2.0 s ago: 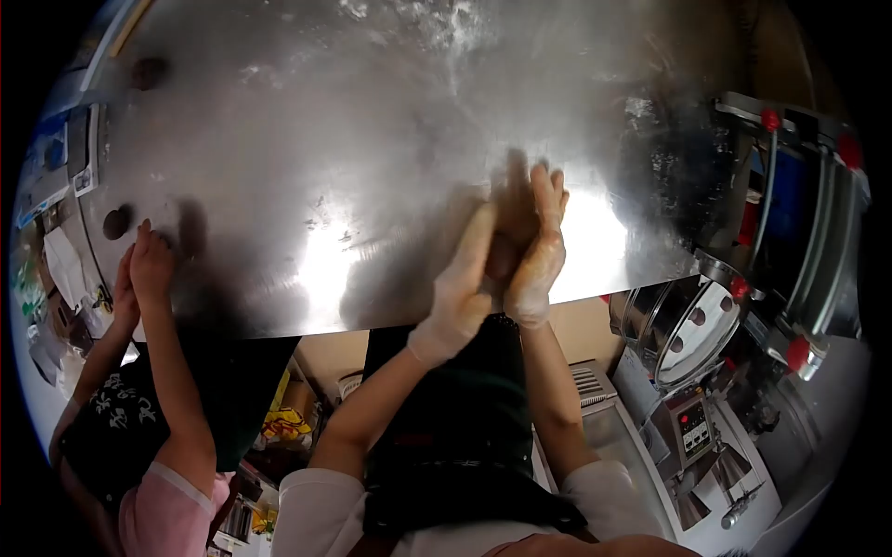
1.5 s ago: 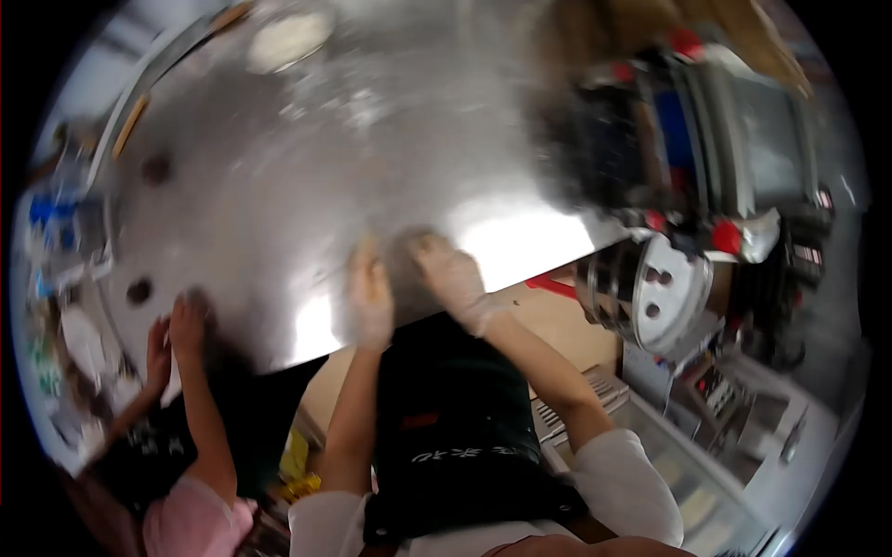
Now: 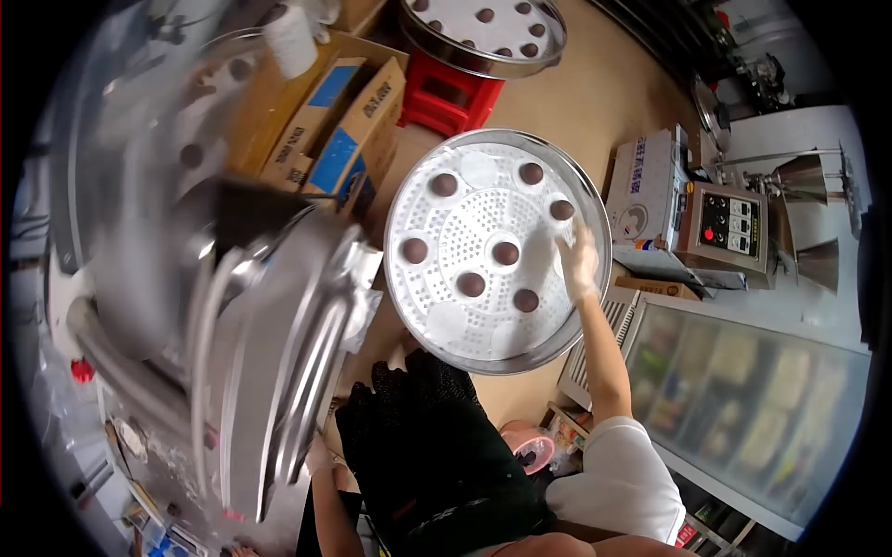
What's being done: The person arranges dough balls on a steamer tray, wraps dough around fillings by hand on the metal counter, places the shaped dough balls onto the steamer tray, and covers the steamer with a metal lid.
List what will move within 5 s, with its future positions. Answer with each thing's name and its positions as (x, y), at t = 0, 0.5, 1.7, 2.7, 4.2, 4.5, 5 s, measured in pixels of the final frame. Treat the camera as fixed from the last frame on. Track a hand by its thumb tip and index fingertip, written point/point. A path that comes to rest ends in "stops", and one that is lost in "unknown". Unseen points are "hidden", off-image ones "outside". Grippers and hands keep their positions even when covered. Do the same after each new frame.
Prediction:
brown dough ball: (173, 514) (173, 514) (229, 480) (241, 483) stops
left hand: (317, 427)/(308, 424) (256, 459)/(243, 450) (232, 481)/(220, 477) (238, 500)/(232, 497) (246, 483)/(238, 472) (246, 480)/(229, 467) (251, 480)/(239, 478)
right hand: (558, 240)/(577, 217) (254, 472)/(239, 458) (215, 450)/(209, 438) (211, 470)/(213, 466) (218, 462)/(220, 457) (221, 460)/(218, 452) (211, 472)/(214, 465)

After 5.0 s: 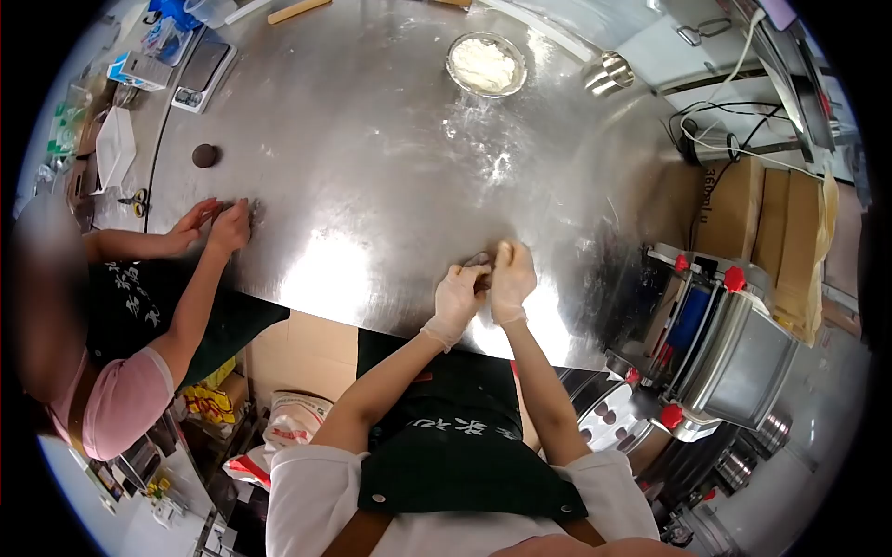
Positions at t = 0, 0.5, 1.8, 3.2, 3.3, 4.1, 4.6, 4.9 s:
left hand: (486, 291)/(483, 273) (480, 281)/(477, 274) (483, 298)/(491, 292) (476, 285)/(497, 265) (473, 283)/(496, 261) (483, 292)/(477, 274) (482, 284)/(482, 274) (488, 281)/(489, 264)
right hand: (502, 242)/(504, 244) (485, 228)/(490, 249) (505, 249)/(506, 255) (506, 259)/(508, 255) (509, 259)/(510, 256) (460, 234)/(472, 240) (483, 232)/(491, 250) (505, 227)/(508, 246)

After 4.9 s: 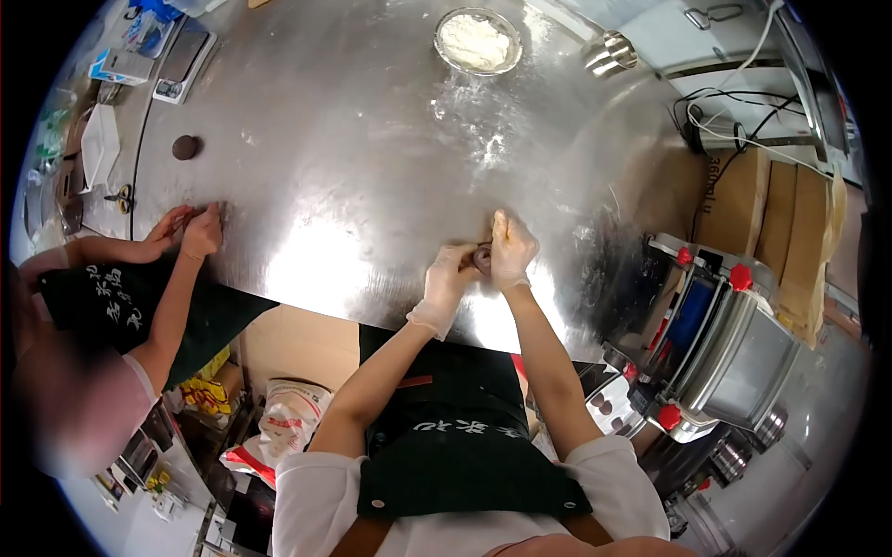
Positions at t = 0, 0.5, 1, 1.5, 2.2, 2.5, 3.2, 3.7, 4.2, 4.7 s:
brown dough ball: (482, 258) (498, 263) (499, 279) (496, 281) (485, 260) (487, 256) (482, 275) (474, 302) (478, 317) (495, 307)
left hand: (480, 271)/(481, 253) (491, 271)/(494, 249) (491, 290)/(508, 271) (485, 290)/(503, 259) (477, 270)/(496, 239) (472, 269)/(496, 233) (472, 289)/(496, 259) (463, 312)/(490, 287) (475, 330)/(501, 296) (503, 297)/(507, 287)
right hand: (498, 214)/(501, 234) (515, 231)/(508, 247) (522, 252)/(517, 256) (529, 262)/(525, 265) (514, 230)/(510, 239) (510, 231)/(507, 240) (507, 253)/(504, 263) (508, 273)/(500, 282) (504, 306)/(503, 307) (504, 304)/(497, 284)

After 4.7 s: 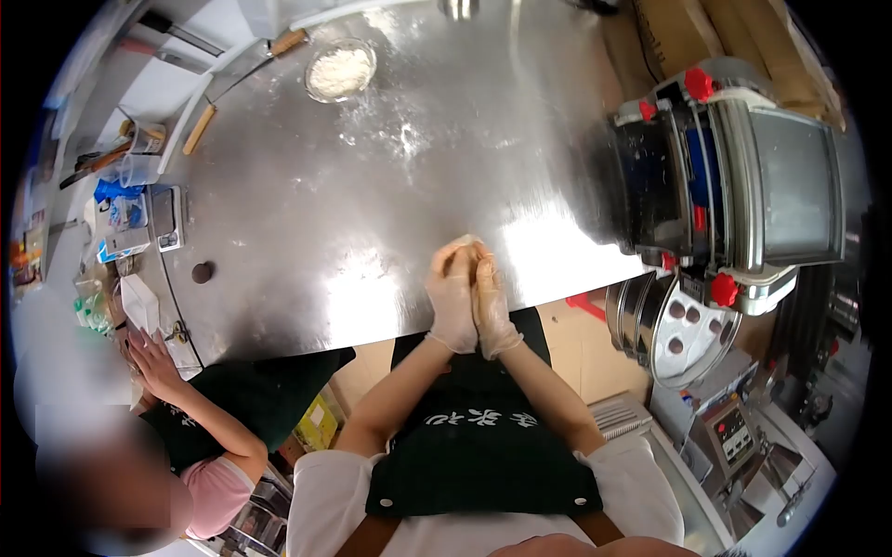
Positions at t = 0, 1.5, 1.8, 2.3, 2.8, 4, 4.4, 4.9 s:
brown dough ball: (472, 267) hidden (487, 255) (498, 250) (500, 245) (505, 242) (506, 244) (482, 269)
left hand: (467, 254)/(471, 243) (497, 251)/(469, 205) (510, 260)/(484, 209) (528, 257)/(475, 189) (505, 235)/(483, 190) (522, 247)/(492, 185) (517, 250)/(492, 187) (493, 266)/(478, 215)
right hand: (479, 260)/(470, 246) (492, 227)/(457, 212) (501, 220)/(459, 213) (532, 215)/(472, 206) (522, 216)/(474, 194) (524, 190)/(458, 218) (508, 202)/(464, 222) (517, 243)/(466, 223)

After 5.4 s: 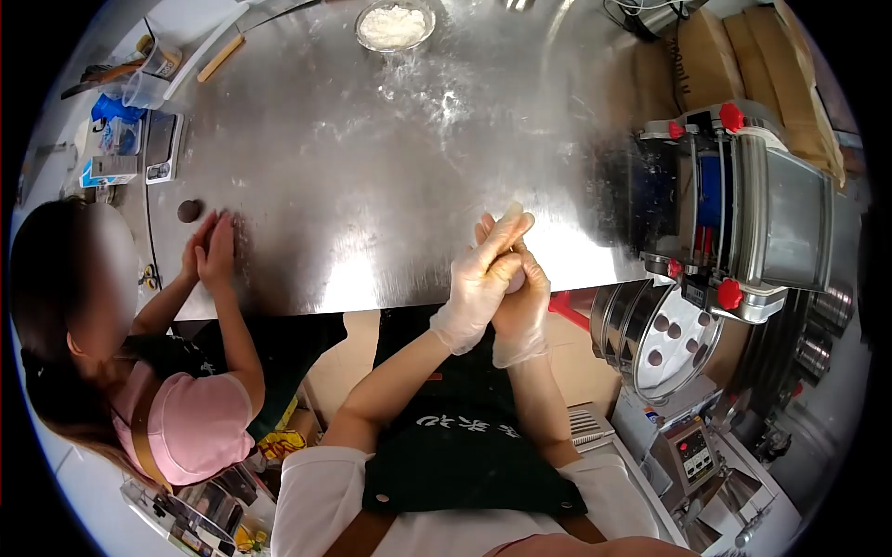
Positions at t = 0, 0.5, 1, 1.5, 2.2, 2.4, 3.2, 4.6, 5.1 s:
brown dough ball: (513, 273) (510, 254) (501, 229) (508, 227) (507, 216) hidden hidden (494, 235) (487, 237)
left hand: (516, 265)/(515, 216) (502, 246)/(480, 203) (478, 233)/(477, 199) (520, 250)/(499, 199) (514, 237)/(489, 194) (505, 227)/(487, 181) (508, 254)/(492, 213) (493, 267)/(481, 227) (479, 244)/(468, 206)
right hand: (538, 246)/(500, 219) (528, 233)/(530, 217) (526, 236)/(537, 216) (519, 231)/(524, 204) (523, 220)/(519, 189) (513, 234)/(513, 204) (510, 232)/(505, 202) (502, 236)/(498, 204) (508, 242)/(505, 216)

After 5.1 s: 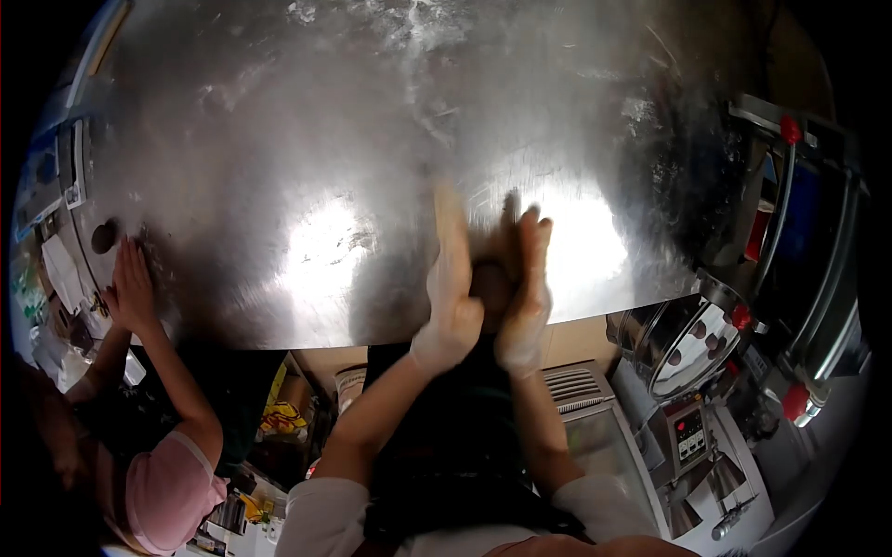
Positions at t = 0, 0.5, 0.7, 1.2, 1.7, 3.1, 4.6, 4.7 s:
brown dough ball: (491, 283) (506, 277) (491, 286) (495, 288) (587, 334) (688, 364) stops
left hand: (475, 308)/(459, 205) (505, 319)/(479, 210) (480, 304)/(462, 204) (403, 285)/(392, 243) (538, 282)/(532, 240) (648, 264)/(631, 245) (657, 403)/(666, 385) (660, 402)/(669, 382)
right hand: (527, 291)/(523, 222) (539, 264)/(535, 193) (529, 273)/(534, 216) (488, 313)/(517, 261) (558, 346)/(604, 310) (688, 385)/(697, 385) (690, 364)/(693, 357) (692, 364)/(693, 358)

